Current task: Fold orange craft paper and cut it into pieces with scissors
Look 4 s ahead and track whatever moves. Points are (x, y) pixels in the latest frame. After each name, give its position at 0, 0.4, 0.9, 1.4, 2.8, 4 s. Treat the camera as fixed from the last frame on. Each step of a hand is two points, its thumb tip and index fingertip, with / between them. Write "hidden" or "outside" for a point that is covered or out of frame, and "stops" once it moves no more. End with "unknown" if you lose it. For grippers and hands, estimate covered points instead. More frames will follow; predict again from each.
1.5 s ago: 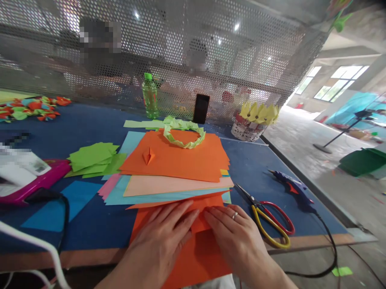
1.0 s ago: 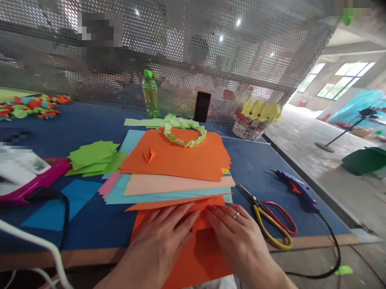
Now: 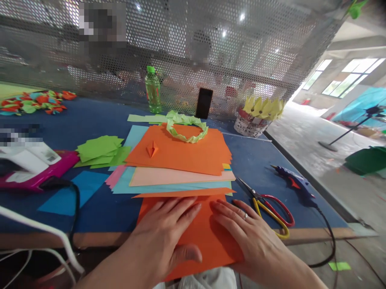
large orange paper sheet: (188, 225) (188, 223) (188, 209) (186, 201) (183, 196) (182, 198)
left hand: (200, 255)/(201, 209) (196, 253)/(200, 208) (190, 220)/(201, 209) (182, 191)/(196, 195) (187, 198)/(201, 181) (212, 258)/(209, 212)
right hand: (224, 255)/(214, 220) (230, 243)/(220, 226) (224, 217)/(222, 218) (223, 211)/(223, 213) (216, 194)/(221, 203) (222, 194)/(223, 189)

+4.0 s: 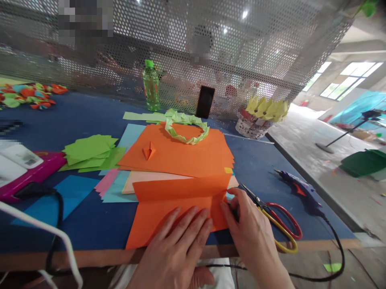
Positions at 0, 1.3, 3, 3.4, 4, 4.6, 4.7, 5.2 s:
large orange paper sheet: (181, 207) (182, 211) (182, 212) (183, 213) (187, 205) (185, 216) (185, 219) (186, 224)
left hand: (215, 279)/(212, 223) (214, 272)/(210, 224) unknown
right hand: (225, 202)/(227, 197) (221, 252)/(212, 228) (218, 266)/(223, 230) (228, 221)/(220, 213) (219, 216)/(216, 194) (249, 238)/(241, 223) (255, 243)/(240, 236) (248, 255)/(235, 244)

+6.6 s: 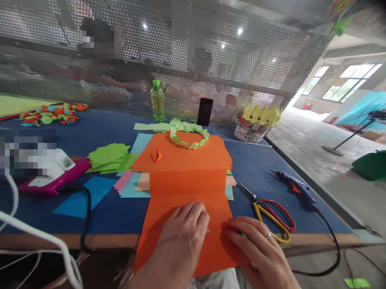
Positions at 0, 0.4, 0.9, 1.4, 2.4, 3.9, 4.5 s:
small orange paper square: (212, 211) (211, 212) (208, 210) (209, 215) (178, 211) (144, 204) (89, 184)
left hand: (197, 225)/(204, 228) (196, 226)/(204, 226) (189, 223)/(199, 223) (187, 234)/(205, 224) (168, 231)/(179, 225) (136, 234)/(150, 225) (122, 210)/(121, 187)
right hand: (237, 246)/(227, 235) (232, 245)/(222, 236) (227, 279)/(224, 236) (221, 229)/(211, 229) (223, 241)/(218, 239) (236, 228)/(220, 223) (237, 227)/(223, 224)

